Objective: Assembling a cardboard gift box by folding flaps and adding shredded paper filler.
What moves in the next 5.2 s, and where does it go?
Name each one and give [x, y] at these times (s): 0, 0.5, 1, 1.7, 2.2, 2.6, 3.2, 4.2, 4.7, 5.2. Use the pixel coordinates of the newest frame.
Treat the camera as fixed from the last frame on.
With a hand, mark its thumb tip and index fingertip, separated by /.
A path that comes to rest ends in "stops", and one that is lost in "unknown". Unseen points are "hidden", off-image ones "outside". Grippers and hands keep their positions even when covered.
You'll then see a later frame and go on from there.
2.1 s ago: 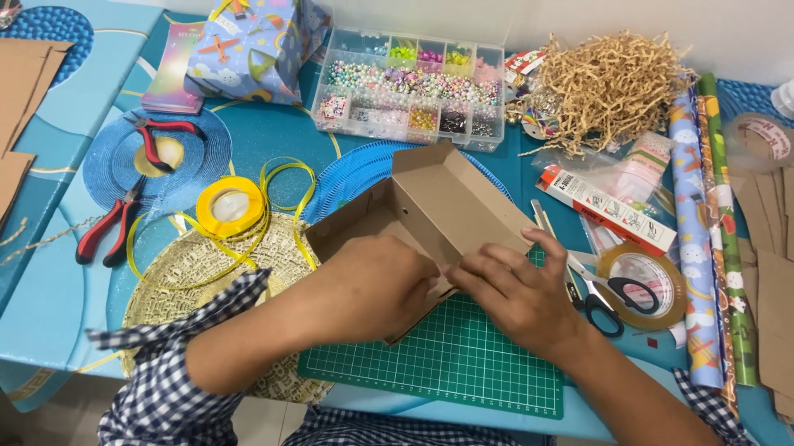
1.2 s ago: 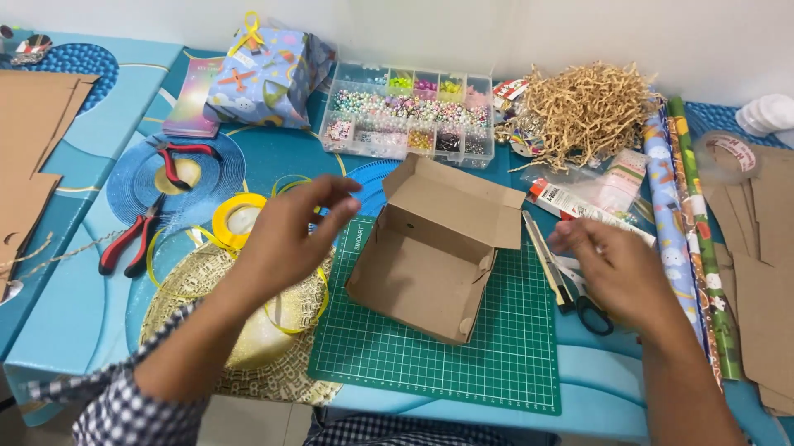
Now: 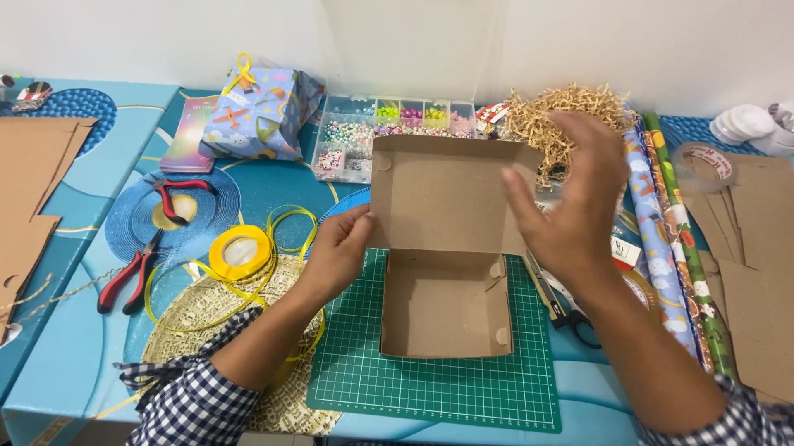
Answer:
brown cardboard box with hinged lid: [447, 254] [440, 284] [441, 240] [437, 199] [458, 199] [441, 224] [429, 206] [449, 194] [453, 193] [446, 195]
left hand: [371, 214]/[398, 218] [378, 211]/[378, 200] [392, 177]/[391, 171] [416, 187]/[416, 176] [391, 184]/[399, 186] [401, 179]/[402, 170] [404, 175]/[404, 167] [412, 185]/[412, 180] [411, 186]/[406, 188] [414, 189]/[402, 196]
right hand: [510, 168]/[552, 119] [404, 183]/[398, 172] [413, 170]/[409, 171] [436, 182]/[440, 181] [433, 191]/[429, 181] [420, 163]/[400, 153] [440, 167]/[425, 173] [429, 185]/[429, 183] [430, 191]/[427, 190] [424, 193]/[419, 193]

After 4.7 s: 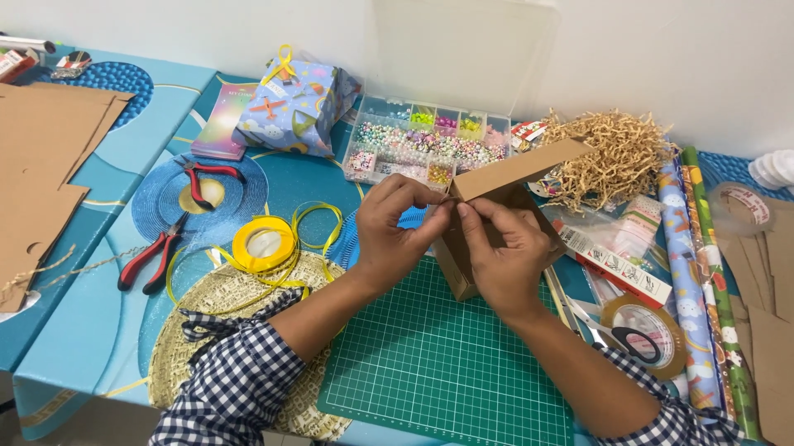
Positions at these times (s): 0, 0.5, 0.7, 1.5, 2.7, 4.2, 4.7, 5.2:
left hand: [449, 200]/[444, 201] [451, 203]/[438, 209] [445, 203]/[432, 214] [449, 203]/[439, 207] [448, 201]/[447, 198] stops

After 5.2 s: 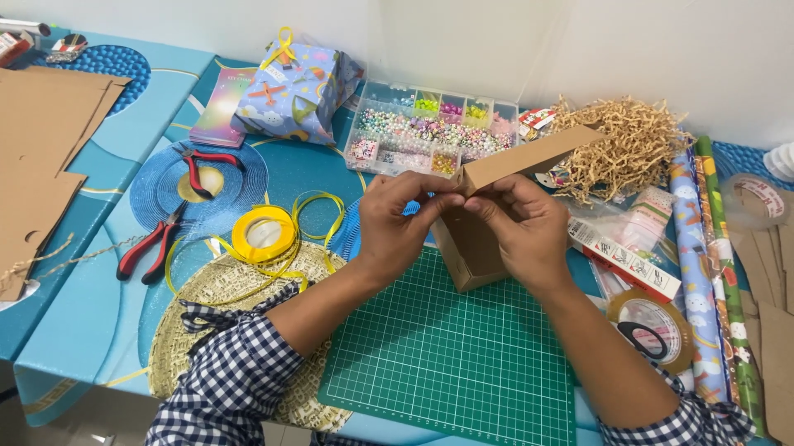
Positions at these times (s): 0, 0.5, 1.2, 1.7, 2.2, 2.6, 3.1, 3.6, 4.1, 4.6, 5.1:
brown cardboard box with hinged lid: [496, 211] [502, 208] [502, 222] [503, 222] [494, 245] [492, 249] [514, 261] [526, 263] [515, 279] [503, 272] [480, 278]
left hand: [456, 194]/[453, 185] [472, 207]/[463, 187] [462, 205]/[462, 177] [452, 201]/[474, 179] [427, 182]/[448, 152] [426, 168]/[449, 138] [514, 226]/[555, 189] [577, 218]/[600, 230] [583, 249]/[582, 260] [580, 233]/[586, 243] [580, 230]/[585, 234]
right hand: [466, 199]/[471, 193] [475, 197]/[470, 191] [470, 202]/[458, 194] [468, 208]/[463, 193] [502, 222]/[502, 214] [559, 244]/[611, 191] [564, 227]/[582, 238] [589, 243]/[595, 234] [592, 254]/[590, 245] [585, 251]/[585, 250] [558, 258]/[593, 243]

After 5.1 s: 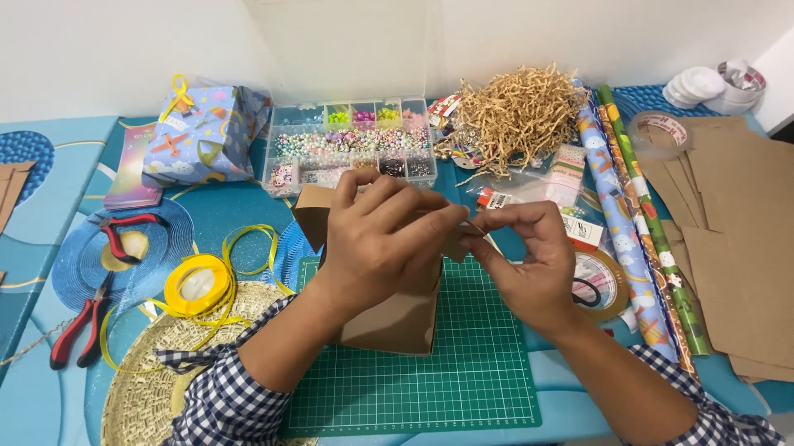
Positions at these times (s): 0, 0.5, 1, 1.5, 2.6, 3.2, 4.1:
brown cardboard box with hinged lid: [387, 279] [387, 278] [394, 279] [396, 278] [399, 254] [400, 249] [403, 247]
left hand: [451, 214]/[462, 214] [451, 223]/[459, 235] [432, 209]/[440, 231] [437, 216]/[446, 236] [455, 209]/[452, 206] [458, 221]/[464, 212] [472, 225]/[470, 215]
right hand: [466, 239]/[489, 217] [475, 230]/[476, 218] [464, 244]/[468, 239] [465, 247]/[467, 244] [481, 207]/[484, 208] [479, 212]/[482, 216] [482, 213]/[487, 219]

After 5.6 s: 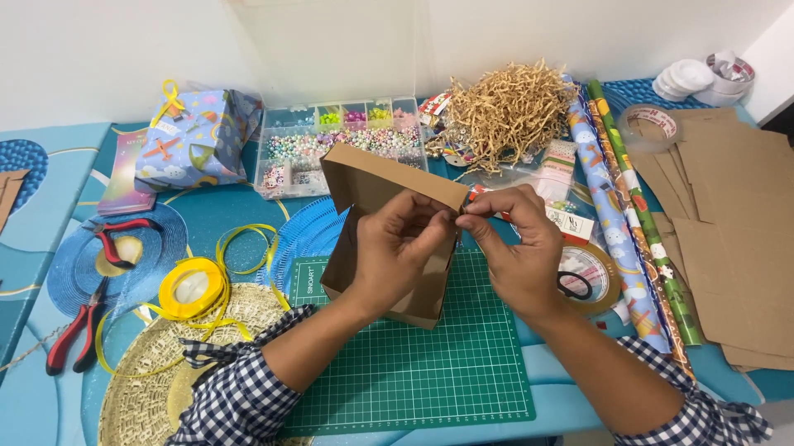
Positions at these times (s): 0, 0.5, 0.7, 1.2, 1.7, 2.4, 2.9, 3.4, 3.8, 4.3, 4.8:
brown cardboard box with hinged lid: [387, 238] [388, 233] [389, 236] [392, 240] [398, 236] [409, 226] [411, 257] [410, 266] [406, 264] [388, 265] [385, 224]
left hand: [447, 216]/[448, 210] [445, 213]/[447, 201] [451, 216]/[450, 206] [302, 220]/[289, 184] [347, 212]/[335, 158] [336, 189]/[331, 190] [335, 265]/[353, 225] [378, 333]/[352, 248] [374, 325]/[370, 258] [368, 303]/[319, 230] [370, 311]/[350, 287]
right hand: [460, 214]/[470, 211] [456, 215]/[465, 207] [456, 219]/[471, 207] [465, 213]/[481, 166] [454, 192]/[479, 144] [476, 166]/[470, 133] [478, 248]/[458, 207] [465, 321]/[445, 252] [452, 316]/[443, 251] [432, 286]/[435, 233] [417, 131]/[430, 127]

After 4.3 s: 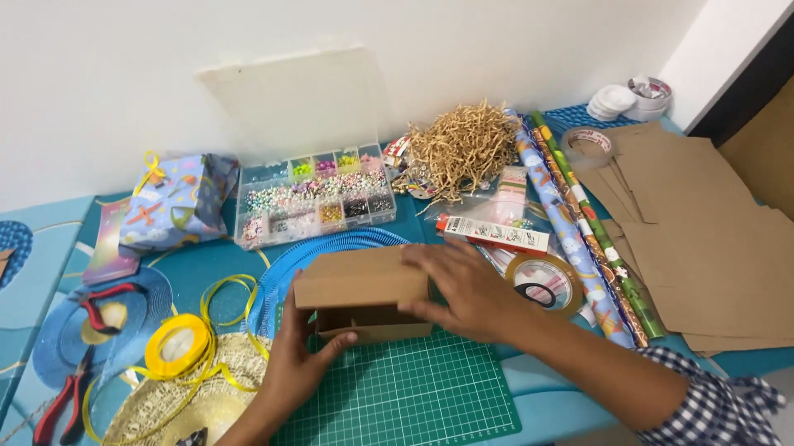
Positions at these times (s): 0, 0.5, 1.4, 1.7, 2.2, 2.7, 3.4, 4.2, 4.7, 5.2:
brown cardboard box with hinged lid: [366, 295] [362, 258] [369, 273] [366, 252] stops
clump of tan shredded paper: [463, 149] [463, 149] [463, 149] [467, 139] [468, 130] [485, 97] [537, 16] outside hidden hidden
left hand: [350, 334]/[299, 271] [356, 343]/[335, 323] [324, 331]/[342, 331] [361, 336]/[328, 287] [423, 157]/[406, 126] [486, 137]/[462, 104] [472, 130]/[475, 126] [465, 139]/[437, 112] [480, 145]/[475, 138] [378, 63]/[404, 82]
right hand: [406, 308]/[404, 259] [377, 172]/[392, 166] [484, 112]/[483, 108] [472, 167]/[420, 145] [481, 114]/[476, 98] [494, 83]/[478, 67] [568, 4]/outside outside unknown

